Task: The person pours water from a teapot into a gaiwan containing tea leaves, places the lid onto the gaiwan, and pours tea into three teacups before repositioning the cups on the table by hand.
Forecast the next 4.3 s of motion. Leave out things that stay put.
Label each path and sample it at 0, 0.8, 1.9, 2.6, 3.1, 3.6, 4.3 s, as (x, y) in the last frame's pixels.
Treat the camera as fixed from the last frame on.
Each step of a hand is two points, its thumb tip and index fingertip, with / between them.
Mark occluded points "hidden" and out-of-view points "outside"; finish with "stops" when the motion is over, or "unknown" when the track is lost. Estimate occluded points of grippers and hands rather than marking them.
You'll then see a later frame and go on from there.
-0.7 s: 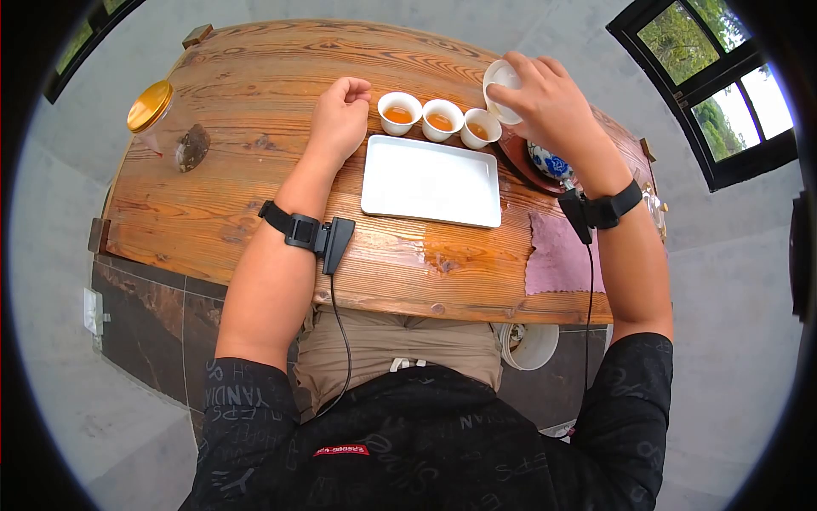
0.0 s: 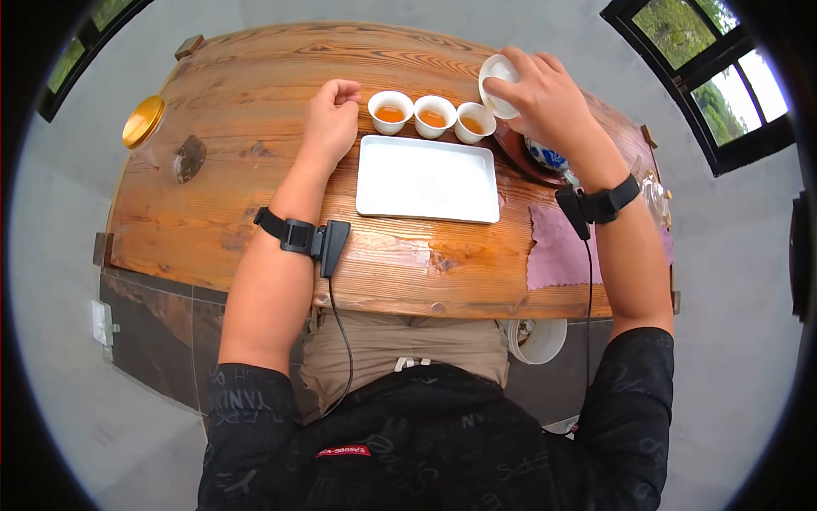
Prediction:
white lidded gaiwan: (502, 87) (505, 85) (468, 170) (447, 183) stops
small white teacup: (389, 112) (389, 112) (389, 112) (389, 112) (389, 112) (390, 111) (371, 103)
left hand: (350, 102)/(358, 89) (349, 104)/(357, 89) (353, 105)/(360, 91) (357, 107)/(363, 94) (382, 114)/(371, 90) (402, 133)/(384, 90) (389, 120)/(373, 83)
right hand: (515, 109)/(489, 83) (519, 108)/(499, 84) (467, 194)/(483, 158) (448, 209)/(461, 173) (448, 222)/(458, 177) (506, 151)/(513, 166) (507, 150)/(516, 164)

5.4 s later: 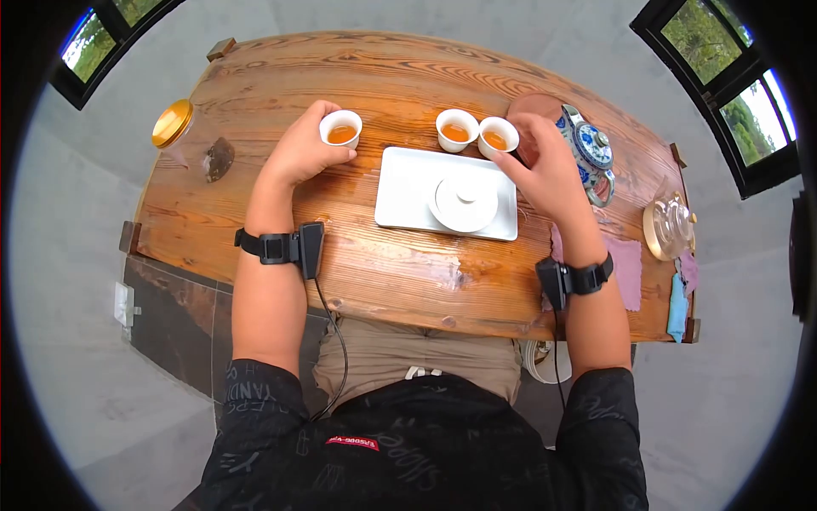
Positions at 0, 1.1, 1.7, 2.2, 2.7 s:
small white teacup: (456, 130) (439, 97) stops
small white teacup: (497, 138) (497, 138) (493, 137) (535, 166) (542, 199)
left hand: (353, 152)/(343, 115) (361, 152)/(340, 96) stops
right hand: (499, 150)/(514, 126) (435, 108)/(443, 84) (486, 153)/(488, 114) (532, 177)/(531, 142) (541, 208)/(540, 172)

